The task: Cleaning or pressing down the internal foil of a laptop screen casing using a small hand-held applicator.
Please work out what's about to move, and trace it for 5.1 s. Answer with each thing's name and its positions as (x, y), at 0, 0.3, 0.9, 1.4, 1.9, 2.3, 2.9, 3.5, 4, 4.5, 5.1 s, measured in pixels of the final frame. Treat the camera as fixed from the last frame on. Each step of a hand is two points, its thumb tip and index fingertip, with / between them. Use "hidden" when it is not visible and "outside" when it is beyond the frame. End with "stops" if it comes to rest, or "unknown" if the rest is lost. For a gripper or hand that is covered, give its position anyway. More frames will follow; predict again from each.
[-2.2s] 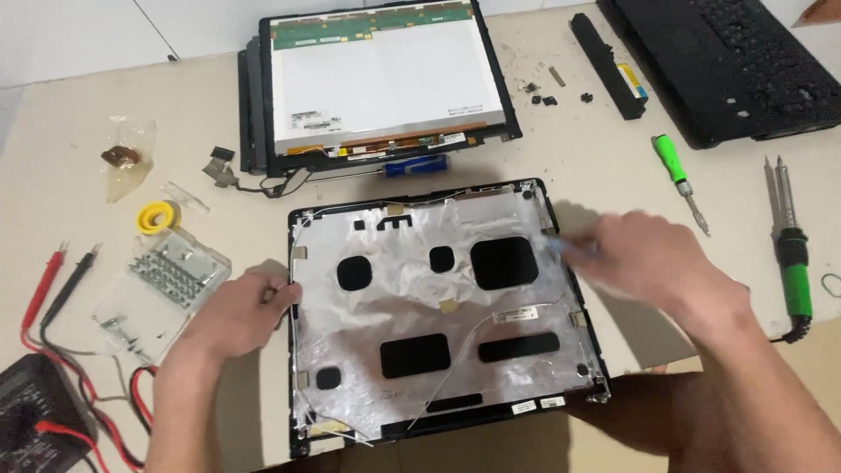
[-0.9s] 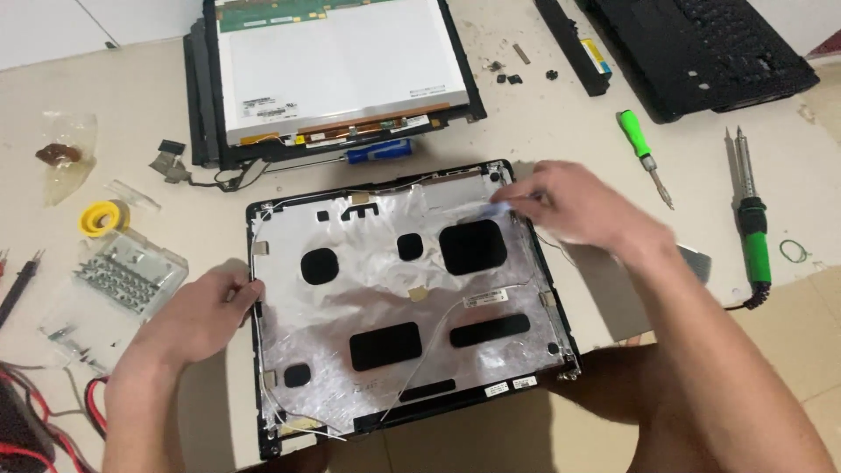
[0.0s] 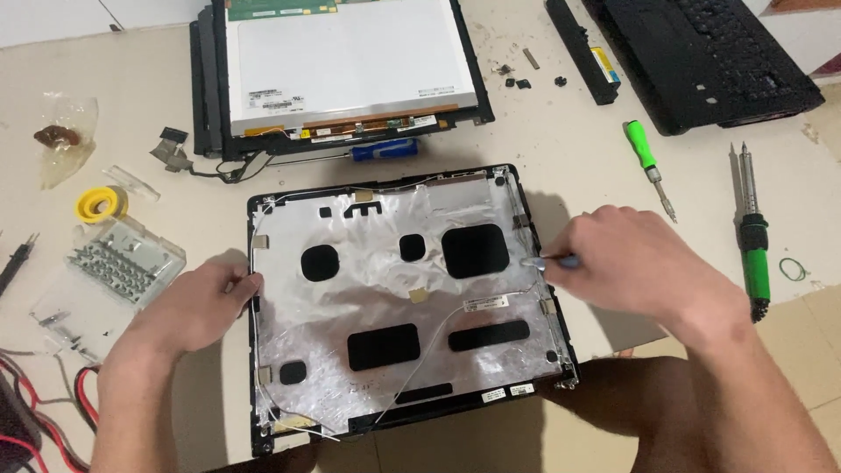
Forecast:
light blue toothbrush: (557, 263) (513, 225) (441, 273) (442, 294) (456, 276) (528, 222) (557, 327) (540, 342) (545, 353) (593, 403) (545, 429)
left hand: (255, 276)/(244, 299) (257, 274)/(245, 300) (258, 278)/(255, 288) (255, 295)/(251, 319) (245, 304)/(255, 328) (256, 302)/(253, 336) (253, 296)/(247, 320) (256, 367)/(248, 419) (260, 326)/(241, 328) (245, 325)/(232, 324) (244, 329)/(245, 326)
right hand: (549, 265)/(597, 290) (523, 238)/(496, 202) (459, 293)/(433, 255) (460, 316)/(439, 288) (467, 318)/(453, 274) (522, 231)/(528, 217) (543, 335)/(541, 329) (545, 378)/(525, 333) (556, 373)/(543, 338) (575, 419)/(596, 409) (540, 468)/(528, 416)

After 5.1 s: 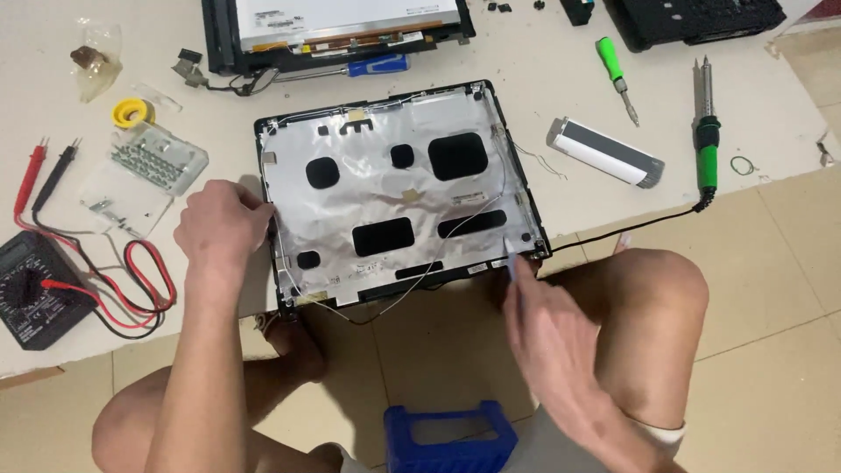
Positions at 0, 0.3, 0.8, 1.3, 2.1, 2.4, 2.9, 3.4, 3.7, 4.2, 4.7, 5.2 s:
light blue toothbrush: (513, 273) (453, 291) (480, 290) (479, 295) (406, 187) (387, 168) (410, 157) (433, 185) (441, 187) (474, 160) (468, 191) (458, 178)
left hand: (262, 213)/(263, 213) (266, 211)/(263, 211) (261, 212)/(248, 207) (267, 216)/(263, 208) (412, 213)/(408, 162) (396, 178)/(394, 163) (414, 181)/(397, 124) (307, 183)/(284, 155) (281, 197)/(258, 187) (281, 191)/(259, 176) (416, 217)/(408, 188) (418, 223)/(401, 183)
right hand: (508, 302)/(500, 266) (454, 323)/(451, 282) (483, 305)/(476, 269) (477, 296)/(462, 276) (391, 189)/(399, 182) (431, 147)/(456, 111) (418, 167)/(418, 150) (420, 188)/(412, 182) (422, 195)/(420, 195) (456, 159)/(454, 151) (456, 191)/(443, 180) (446, 178)/(438, 160)

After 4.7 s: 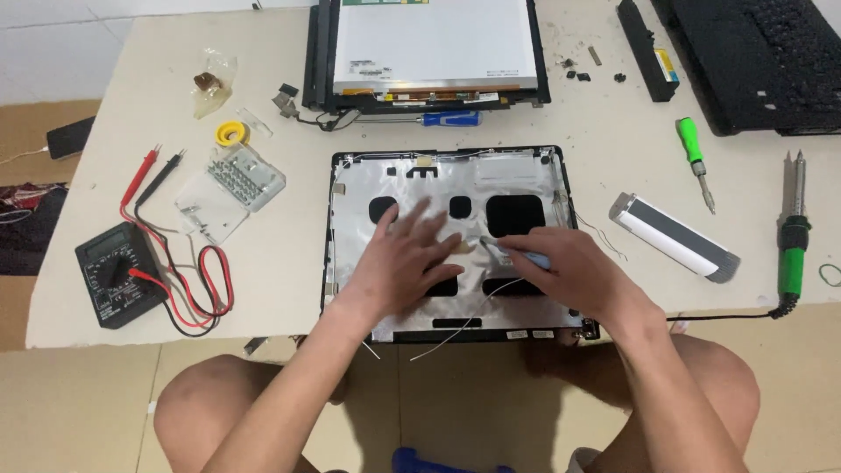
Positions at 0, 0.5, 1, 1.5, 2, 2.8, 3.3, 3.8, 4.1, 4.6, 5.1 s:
foil-lined laptop screen casing: (453, 240) (454, 241) (454, 240) (453, 236) (458, 229) (453, 236) (449, 233) (452, 227) (450, 226) (451, 229) (461, 221)
light blue toothbrush: (523, 255) (515, 239) (495, 260) (579, 202) (557, 229) (508, 266) (522, 272) (556, 250) (548, 261) (542, 293) (468, 272)
left hand: (467, 271)/(463, 239) (467, 275)/(456, 232) (335, 215)/(316, 205) (338, 193)/(327, 216) (326, 190)/(348, 208) (320, 191)/(340, 208) (322, 188)/(341, 204) (326, 183)/(333, 216) (325, 187)/(333, 222) (325, 188)/(335, 220) (325, 194)/(337, 219)
right hand: (511, 253)/(499, 239) (502, 237)/(497, 218) (483, 262)/(474, 245) (565, 200)/(571, 183) (537, 233)/(541, 211) (500, 269)/(492, 261) (502, 268)/(500, 260) (539, 241)/(532, 239) (526, 256)/(517, 251) (520, 291)/(513, 293) (463, 287)/(453, 264)

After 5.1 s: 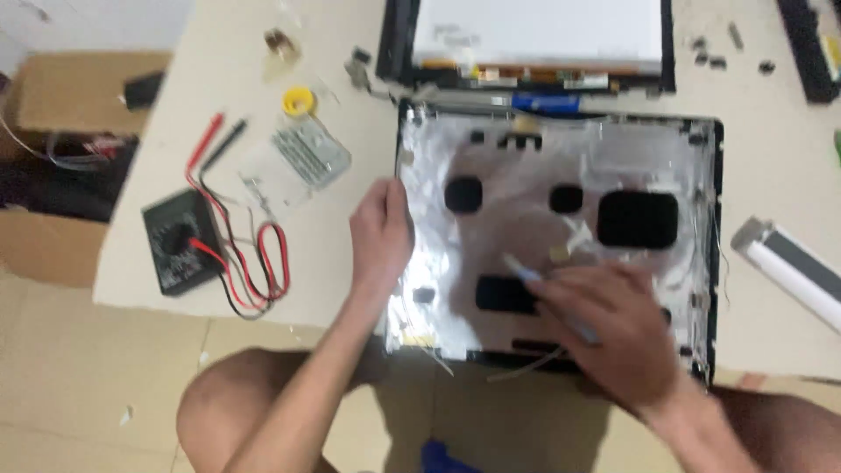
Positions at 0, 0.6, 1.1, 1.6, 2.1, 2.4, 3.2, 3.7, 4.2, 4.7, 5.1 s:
foil-lined laptop screen casing: (555, 239) (555, 245) (550, 245) (533, 247) (533, 244) (538, 244) (555, 248) (560, 250) (562, 254) (553, 266) (549, 264)
light blue toothbrush: (549, 297) (513, 271) (550, 249) (585, 225) (618, 214) (571, 192) (578, 191) (573, 209) (582, 239) (704, 211) (777, 205)
left hand: (393, 185)/(403, 212) (389, 188)/(406, 217) (390, 186)/(402, 224) (389, 182)/(403, 222) (389, 185)/(406, 217) (393, 182)/(410, 215) (395, 189)/(419, 207) (400, 190)/(423, 210) (409, 183)/(422, 223) (411, 184)/(417, 229) (406, 183)/(416, 231)
right hand: (540, 311)/(534, 285) (520, 289)/(497, 251) (541, 253)/(534, 220) (573, 225)/(575, 178) (625, 209)/(634, 175) (572, 220)/(577, 176) (591, 210)/(588, 186) (582, 224)/(580, 198) (577, 249)/(578, 217) (693, 213)/(690, 196) (775, 211)/(787, 189)

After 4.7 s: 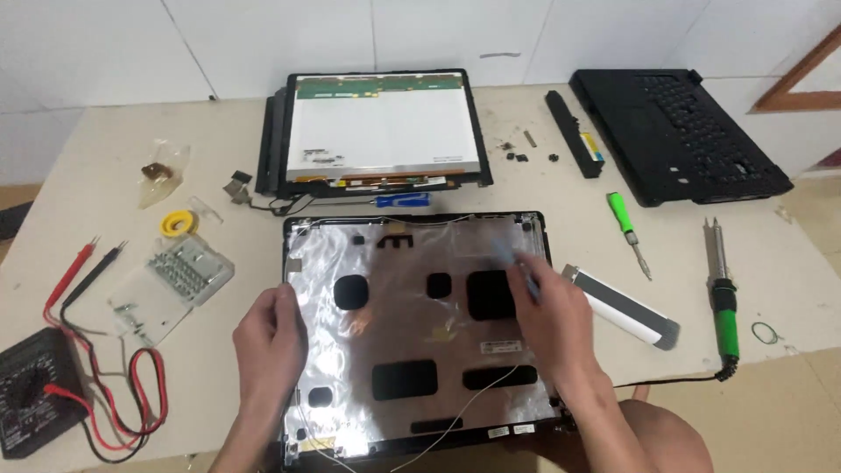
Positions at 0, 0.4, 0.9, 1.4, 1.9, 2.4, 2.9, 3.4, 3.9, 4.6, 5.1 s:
light blue toothbrush: (522, 269) (564, 258) (549, 288) (592, 248) (464, 277) (495, 278) (509, 268) (511, 258) (520, 259) (519, 271) (502, 275)
left hand: (284, 289)/(296, 328) (281, 288)/(297, 330) (282, 290)/(294, 330) (271, 283)/(283, 314) (306, 298)/(297, 291) (314, 296)/(302, 288) (305, 292)/(307, 288) (305, 292)/(303, 282) (305, 292)/(303, 283) (308, 294)/(299, 281) (308, 292)/(296, 284)
right hand: (512, 273)/(512, 259) (559, 264)/(565, 245) (548, 289)/(536, 277) (597, 264)/(582, 280) (478, 282)/(481, 273) (502, 282)/(498, 267) (503, 270)/(507, 241) (517, 261)/(513, 255) (520, 257)/(519, 251) (523, 272)/(519, 271) (498, 276)/(499, 266)

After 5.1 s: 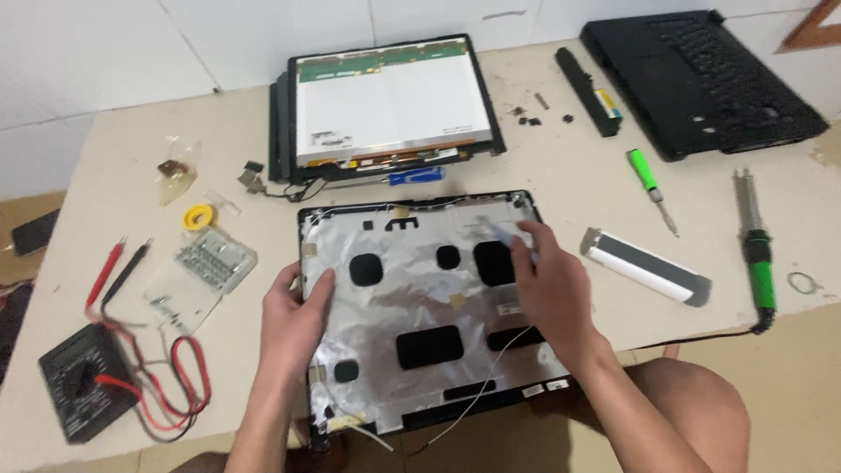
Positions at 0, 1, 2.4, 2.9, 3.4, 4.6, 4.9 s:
light blue toothbrush: (524, 239) (505, 227) (594, 175) (604, 188) stops
white and grey oblong case: (645, 267) (645, 267) (645, 267) (627, 262) (345, 281) (292, 247) (277, 255)
left hand: (331, 269)/(319, 264) (310, 262)/(321, 266) (309, 262)/(294, 251) (348, 326)/(312, 309) (318, 330)/(306, 320) (285, 304)/(286, 311) (276, 290)/(280, 301)
right hand: (520, 243)/(520, 233) (538, 230)/(516, 229) (613, 176)/(609, 175) (620, 277)/(628, 251) (365, 286)/(367, 244) (312, 257)/(309, 198) (309, 269)/(297, 214)

